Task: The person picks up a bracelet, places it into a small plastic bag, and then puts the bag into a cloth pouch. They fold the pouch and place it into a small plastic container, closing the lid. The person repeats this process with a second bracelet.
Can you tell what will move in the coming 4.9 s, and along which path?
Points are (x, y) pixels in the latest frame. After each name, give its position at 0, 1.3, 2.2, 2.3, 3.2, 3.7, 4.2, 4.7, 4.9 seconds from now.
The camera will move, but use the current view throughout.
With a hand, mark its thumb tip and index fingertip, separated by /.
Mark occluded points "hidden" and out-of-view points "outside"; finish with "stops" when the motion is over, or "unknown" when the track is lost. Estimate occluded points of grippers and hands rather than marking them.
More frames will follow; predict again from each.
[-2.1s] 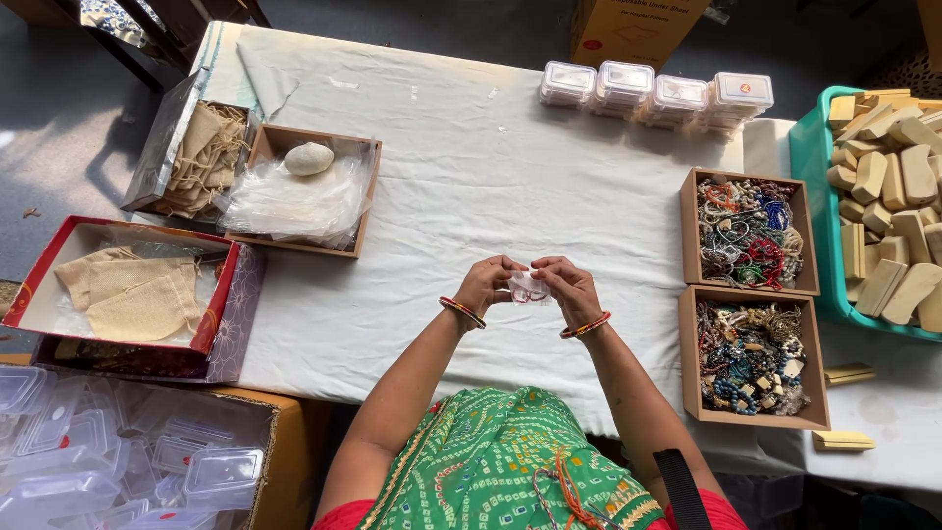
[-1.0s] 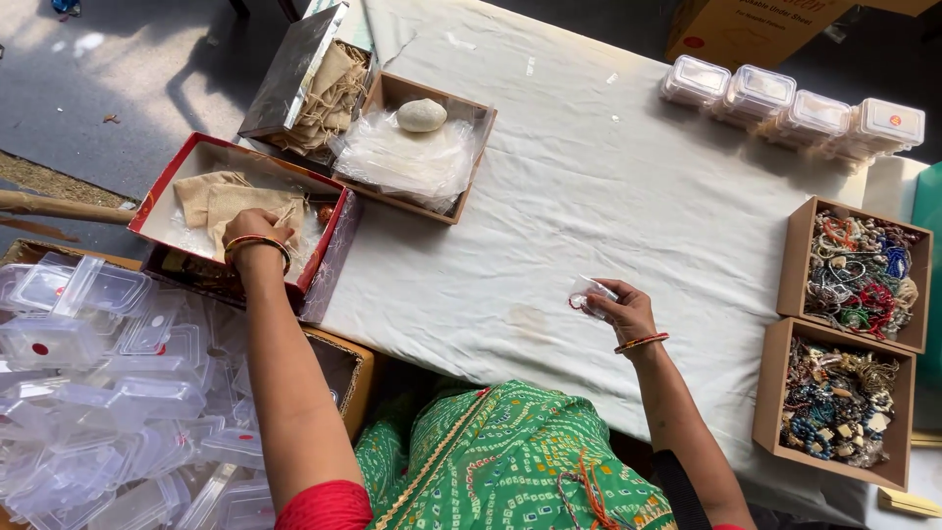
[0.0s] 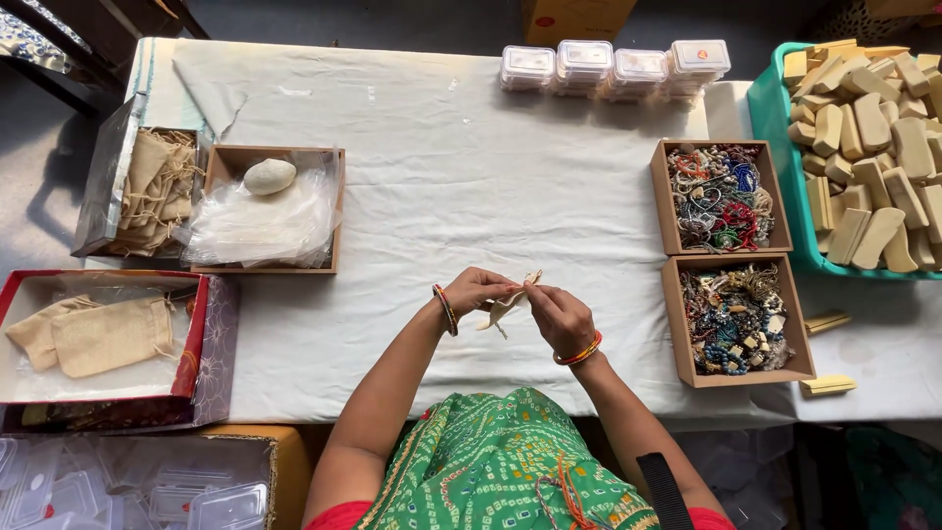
beige cloth drawstring pouch: (509, 302) (463, 280) (456, 290) (457, 293) (457, 285) (464, 283) (470, 311) (477, 290) (483, 311)
left hand: (513, 288)/(519, 289) (489, 314)/(499, 293) (451, 323)/(450, 313) (447, 322)/(444, 312) (456, 323)/(459, 321) (451, 285)/(457, 275) (462, 290)/(464, 274) (475, 279)/(473, 268) (487, 294)/(477, 274)
right hand: (533, 296)/(526, 282) (495, 305)/(504, 305) (455, 321)/(465, 296) (464, 336)/(468, 303) (472, 313)/(466, 310) (483, 288)/(481, 268) (490, 295)/(485, 279) (495, 277)/(495, 262) (499, 287)/(497, 282)

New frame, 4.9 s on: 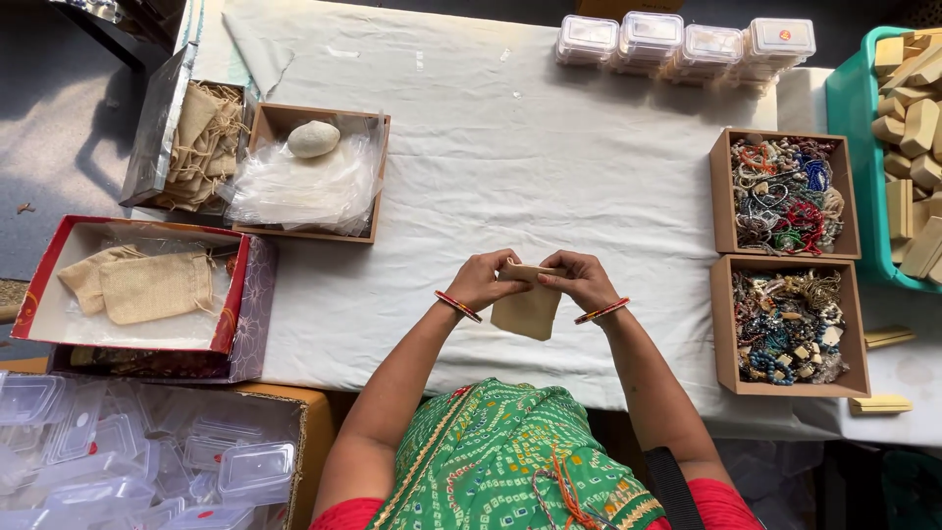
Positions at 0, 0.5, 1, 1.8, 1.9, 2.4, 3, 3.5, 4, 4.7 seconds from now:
beige cloth drawstring pouch: (527, 302) (522, 292) (528, 268) (526, 257) (526, 256) (523, 258) (525, 256) (523, 256) (525, 252) (523, 247)
left hand: (529, 284)/(521, 262) (521, 266)/(526, 275) (516, 259)/(522, 269) (526, 279)/(530, 271) (519, 284)/(524, 272) (510, 294)/(525, 266) (504, 305)/(528, 271) (484, 283)/(488, 282) (521, 276)/(522, 274) (516, 254)/(513, 242)
right hand: (541, 277)/(539, 272) (533, 278)/(530, 267) (542, 281)/(540, 278) (523, 303)/(522, 284) (517, 312)/(518, 287) (502, 301)/(509, 264) (514, 334)/(509, 308) (563, 288)/(563, 282) (528, 296)/(523, 280) (537, 263)/(535, 256)

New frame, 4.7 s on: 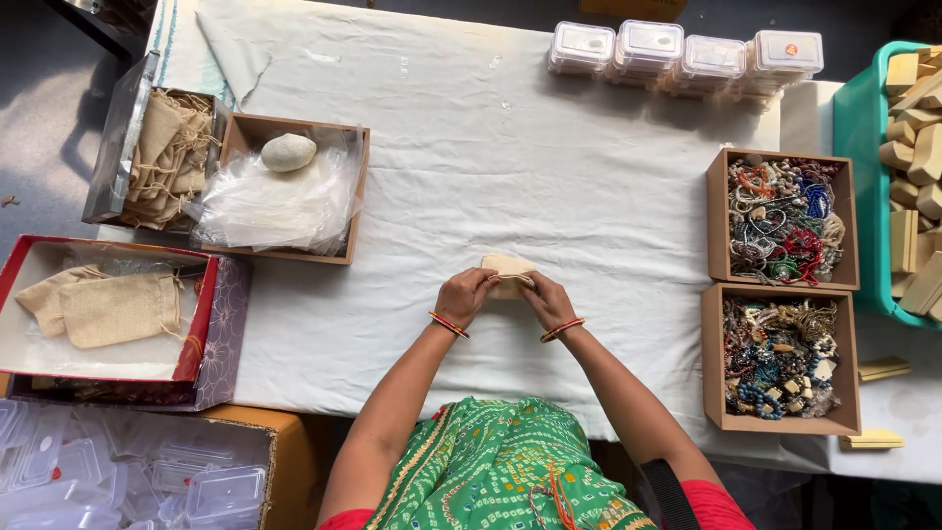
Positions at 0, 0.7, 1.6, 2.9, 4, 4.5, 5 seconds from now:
beige cloth drawstring pouch: (506, 272) (510, 283) (520, 272) (521, 336) (516, 311) (518, 308) hidden
small clear plastic container with lid: (224, 493) (224, 493) (230, 490) hidden (522, 304) (523, 301) (521, 310)
left hand: (498, 281)/(496, 268) (506, 275)/(501, 265) (232, 488)/(185, 473) (538, 270)/(558, 260) (509, 341)/(507, 322) (509, 341)/(501, 320) (494, 329)/(510, 307)
right hand: (520, 289)/(518, 281) (514, 292)/(518, 266) (525, 263)/(528, 266) (533, 342)/(528, 337) (526, 336)/(524, 322) (531, 329)/(534, 310) (525, 346)/(524, 321)

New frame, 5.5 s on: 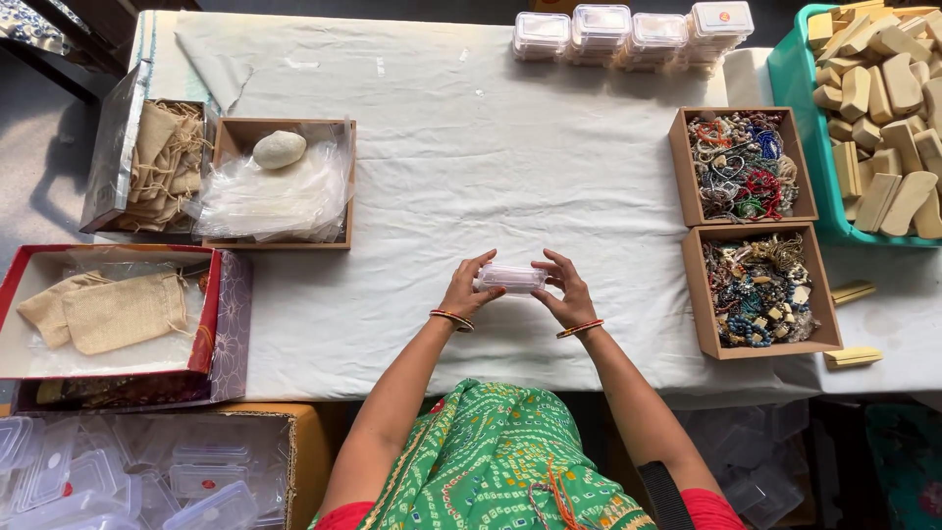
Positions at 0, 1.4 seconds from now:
small clear plastic container with lid: (511, 278) (573, 264)
left hand: (508, 295)/(497, 254) (568, 273)/(560, 245)
right hand: (531, 292)/(544, 251) (586, 281)/(594, 236)

